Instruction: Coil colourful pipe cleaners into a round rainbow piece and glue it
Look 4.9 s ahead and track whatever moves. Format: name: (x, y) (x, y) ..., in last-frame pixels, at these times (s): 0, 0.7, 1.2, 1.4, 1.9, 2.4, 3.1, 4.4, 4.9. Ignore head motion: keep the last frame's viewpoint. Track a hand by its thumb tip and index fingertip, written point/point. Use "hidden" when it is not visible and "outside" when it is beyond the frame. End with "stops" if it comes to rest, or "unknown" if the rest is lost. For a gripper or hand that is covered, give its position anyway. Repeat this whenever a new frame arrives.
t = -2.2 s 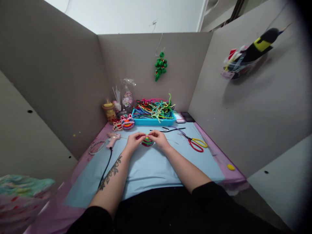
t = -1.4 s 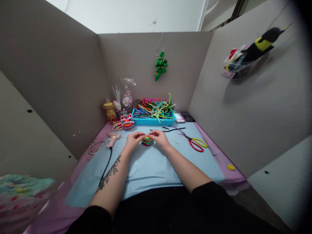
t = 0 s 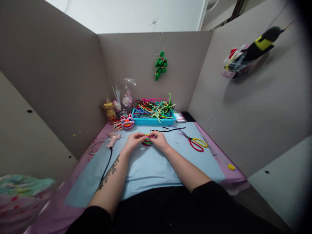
left hand: (147, 138)/(146, 136) (145, 135)/(144, 134) (143, 134)/(143, 133) (146, 137)/(145, 134) (143, 135)/(142, 133) (142, 135)/(142, 133) (140, 137)/(139, 138) (140, 139)/(140, 139) (140, 135)/(140, 135)

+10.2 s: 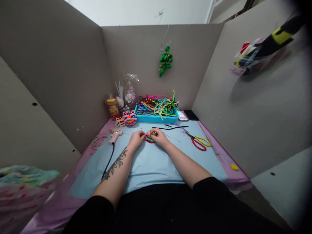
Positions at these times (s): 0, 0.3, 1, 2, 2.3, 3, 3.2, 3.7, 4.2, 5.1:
rainbow coiled pipe cleaner ball: (150, 137) (150, 137) (151, 136) (150, 134) (151, 134) (149, 133) (145, 131) (148, 129) (152, 126) (146, 129)
short pink pipe cleaner: (147, 135) (146, 135) (148, 136) (147, 131) (147, 130) (145, 129) (139, 122) (136, 122) (141, 125) (144, 124)
left hand: (145, 135)/(145, 136) (145, 135)/(145, 135) (144, 138)/(145, 136) (147, 133)/(145, 131) (147, 133)/(145, 131) (144, 130)/(142, 129) (140, 129)/(139, 127) (137, 127)/(136, 125) (142, 128)/(141, 128) (141, 126)/(140, 127)
right hand: (152, 135)/(150, 135) (154, 136)/(150, 136) (154, 140)/(150, 136) (154, 136)/(152, 132) (153, 133)/(153, 133) (153, 130)/(153, 131) (156, 128)/(154, 126) (153, 132)/(153, 125) (154, 130)/(158, 122) (155, 128)/(157, 125)

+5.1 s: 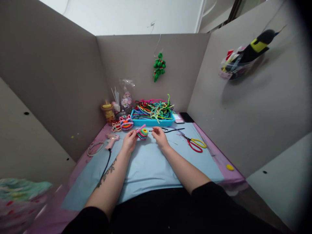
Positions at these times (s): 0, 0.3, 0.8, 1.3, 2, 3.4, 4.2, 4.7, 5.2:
rainbow coiled pipe cleaner ball: (143, 134) (146, 137) (146, 137) (145, 136) (143, 137) (145, 138) stops
short pink pipe cleaner: (141, 129) (146, 132) (146, 134) (145, 136) (154, 127) (148, 135) (148, 133) (145, 135) (147, 133)
left hand: (137, 131)/(137, 131) (142, 134)/(141, 133) (141, 133)/(141, 133) (141, 134)/(139, 133) (143, 137)/(138, 130) stops
right hand: (152, 133)/(153, 129) (151, 133)/(151, 129) (151, 135)/(152, 134) (149, 138)/(150, 138) (150, 135)/(151, 133) (147, 137)/(148, 137) stops

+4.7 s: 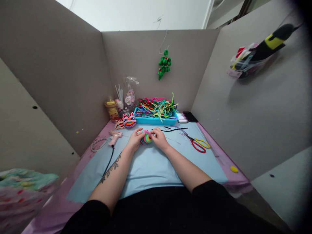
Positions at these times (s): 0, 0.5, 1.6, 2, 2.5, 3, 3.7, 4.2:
rainbow coiled pipe cleaner ball: (147, 138) (147, 137) (147, 139) (148, 136) (150, 133) stops
left hand: (146, 133)/(143, 129) (146, 133)/(143, 129) (147, 134)/(143, 130) (148, 134)/(145, 130) (145, 133)/(143, 128) (141, 129)/(143, 128) (144, 131)/(142, 131) (146, 132)/(145, 134)
right hand: (151, 135)/(149, 135) (151, 135)/(150, 135) (150, 136)/(147, 135) (150, 134)/(150, 135) (146, 139)/(149, 126) (151, 136)/(151, 128) stops

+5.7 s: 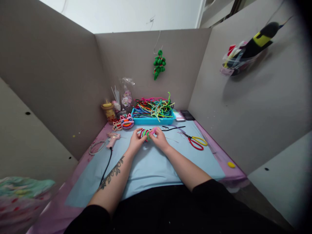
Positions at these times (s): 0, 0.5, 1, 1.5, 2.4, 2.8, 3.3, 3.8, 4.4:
short pink pipe cleaner: (154, 131) (155, 128) hidden hidden (152, 127) (152, 128) (154, 125) (139, 132) (144, 136)

